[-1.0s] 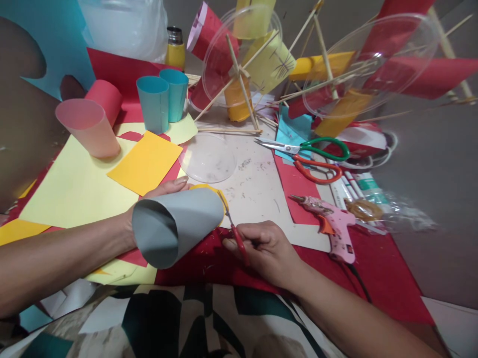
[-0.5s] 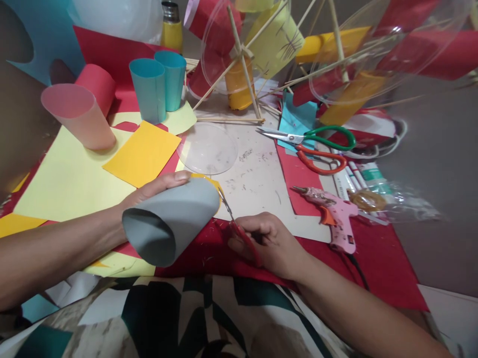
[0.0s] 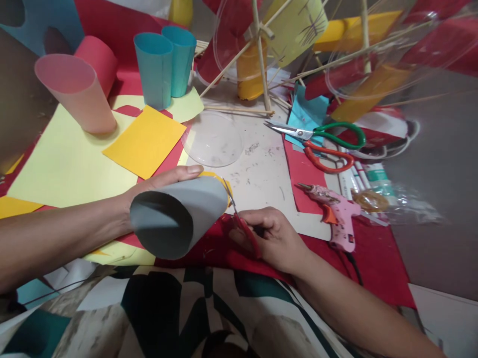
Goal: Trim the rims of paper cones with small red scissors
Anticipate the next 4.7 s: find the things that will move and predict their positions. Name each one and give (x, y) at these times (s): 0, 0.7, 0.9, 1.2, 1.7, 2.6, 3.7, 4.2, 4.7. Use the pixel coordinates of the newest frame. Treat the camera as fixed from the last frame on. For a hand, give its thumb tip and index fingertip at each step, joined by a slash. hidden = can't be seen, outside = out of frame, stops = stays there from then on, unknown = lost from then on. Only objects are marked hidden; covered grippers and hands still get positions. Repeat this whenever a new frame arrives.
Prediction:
grey paper cone with yellow base: (178, 216) (178, 214) (177, 215) (177, 223) (181, 215) (187, 204) hidden hidden hidden
right hand: (224, 238)/(258, 242) (228, 227)/(257, 245) (225, 232)/(256, 244) (222, 237)/(257, 243) (220, 239)/(256, 245) (223, 222)/(255, 238) (230, 228)/(259, 243) (229, 241)/(264, 245) (228, 241)/(262, 246)

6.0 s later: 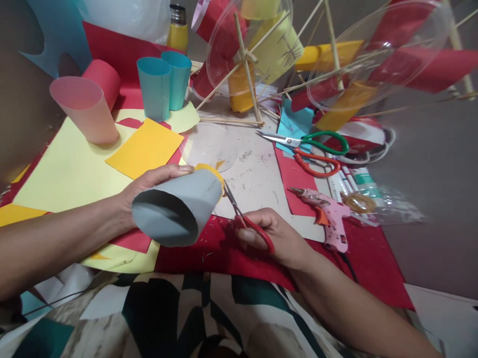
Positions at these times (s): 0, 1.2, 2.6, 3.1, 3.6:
grey paper cone with yellow base: (178, 206) (182, 211) (177, 218) (177, 220) (169, 202)
left hand: (194, 172)/(201, 178) (198, 178)/(204, 184) (196, 178)/(199, 188) (201, 180)/(204, 191) (195, 176)/(197, 184)

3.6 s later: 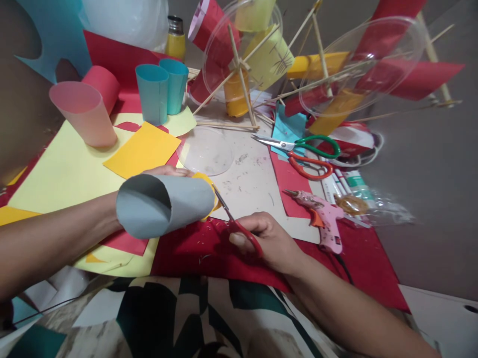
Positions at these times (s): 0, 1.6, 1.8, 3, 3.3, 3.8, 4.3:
grey paper cone with yellow base: (166, 204) (180, 201) (177, 212) (167, 224) (159, 209) (168, 215) (170, 217)
left hand: (191, 179)/(194, 186) (185, 175)/(200, 182) (187, 170)/(204, 192) (196, 176)/(203, 191) (189, 165)/(201, 188) (194, 171)/(203, 191) (196, 174)/(204, 189)
right hand: (225, 241)/(253, 249) (220, 231)/(249, 245) (218, 234)/(246, 248) (234, 236)/(249, 251) (243, 246)/(240, 258) (223, 251)/(251, 250) (219, 248)/(253, 246)

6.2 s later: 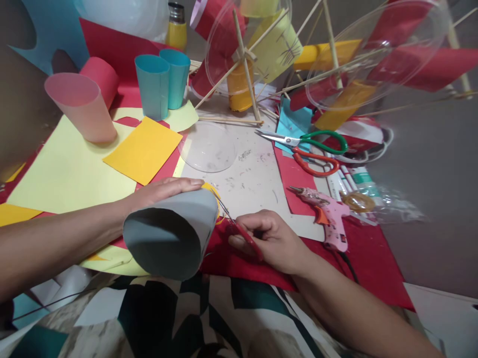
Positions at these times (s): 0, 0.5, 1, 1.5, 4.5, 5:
grey paper cone with yellow base: (170, 232) (169, 238) (168, 245) hidden (167, 238) (164, 238)
small red scissors: (234, 223) (235, 224) (234, 226) (235, 223) (243, 225) (244, 226)
right hand: (223, 244)/(258, 246) (224, 248)/(259, 246) (225, 250)/(261, 242) (224, 245)/(262, 245) (232, 249)/(267, 248) (235, 251)/(262, 250)

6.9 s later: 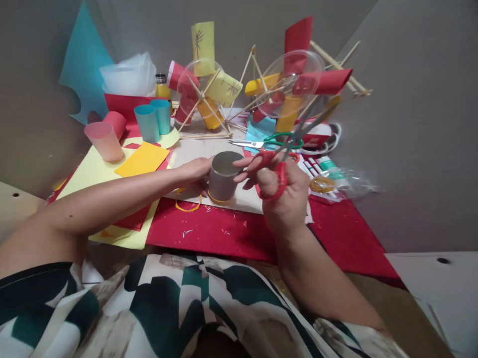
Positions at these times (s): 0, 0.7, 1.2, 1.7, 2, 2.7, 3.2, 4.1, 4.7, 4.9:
small red scissors: (284, 154) (230, 175) (225, 179) (250, 175) (252, 175) (235, 201) (223, 226) (242, 197) (307, 202) (301, 202)
thin curled yellow paper strip: (188, 210) (188, 210) (188, 210) (188, 210) (190, 215) hidden hidden hidden hidden (138, 216)
small yellow paper scrap: (333, 103) (218, 164) (218, 175) (183, 192) (183, 198) (180, 221) hidden hidden (186, 218) (176, 233)
left hand: (236, 158)/(229, 176) (222, 149)/(215, 146) (211, 179)/(210, 184) (183, 185)/(179, 190) (196, 218)/(192, 215) (173, 207)/(177, 199) (229, 226)/(227, 225) (236, 202)/(229, 217) (201, 229)/(201, 219) unknown
right hand: (256, 167)/(248, 170) (224, 188)/(228, 181) (222, 191)/(230, 183) (228, 191)/(240, 191) (227, 189)/(239, 192) (219, 229)/(230, 233) (236, 260)/(215, 275) (235, 219)/(230, 220) (269, 211)/(270, 213) (269, 211)/(271, 213)

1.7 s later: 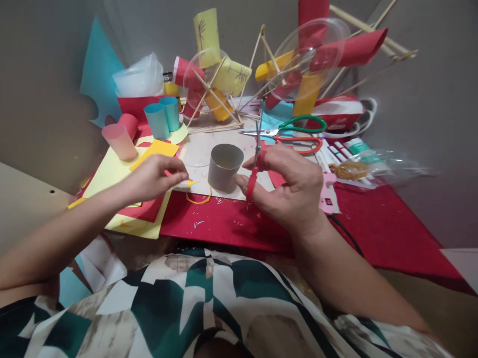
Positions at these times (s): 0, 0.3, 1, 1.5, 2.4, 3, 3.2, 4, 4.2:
grey paper cone with yellow base: (225, 167) (225, 167) (225, 167) (225, 167) (225, 167) (225, 167) (225, 167) (215, 160) (194, 150)
small red scissors: (256, 159) (258, 158) (240, 186) (227, 209) (249, 182) (325, 185) (318, 185) (336, 155) (289, 150)
thin curled yellow paper strip: (199, 202) (200, 205) hidden hidden hidden hidden (151, 208) stops
small yellow paper scrap: (191, 182) (190, 187) (186, 207) hidden hidden (196, 208) (187, 223) stops
left hand: (190, 176)/(187, 181) (206, 209)/(203, 206) (179, 194)/(183, 187) (232, 208)/(231, 209) (242, 186)/(234, 201) (210, 218)/(210, 209) unknown
right hand: (234, 177)/(247, 176) (233, 175)/(246, 178) (223, 212)/(237, 219) (238, 238)/(221, 257) (243, 205)/(238, 207) (280, 197)/(283, 199) (281, 197)/(284, 199) (315, 171)/(295, 176) (273, 161)/(266, 172)

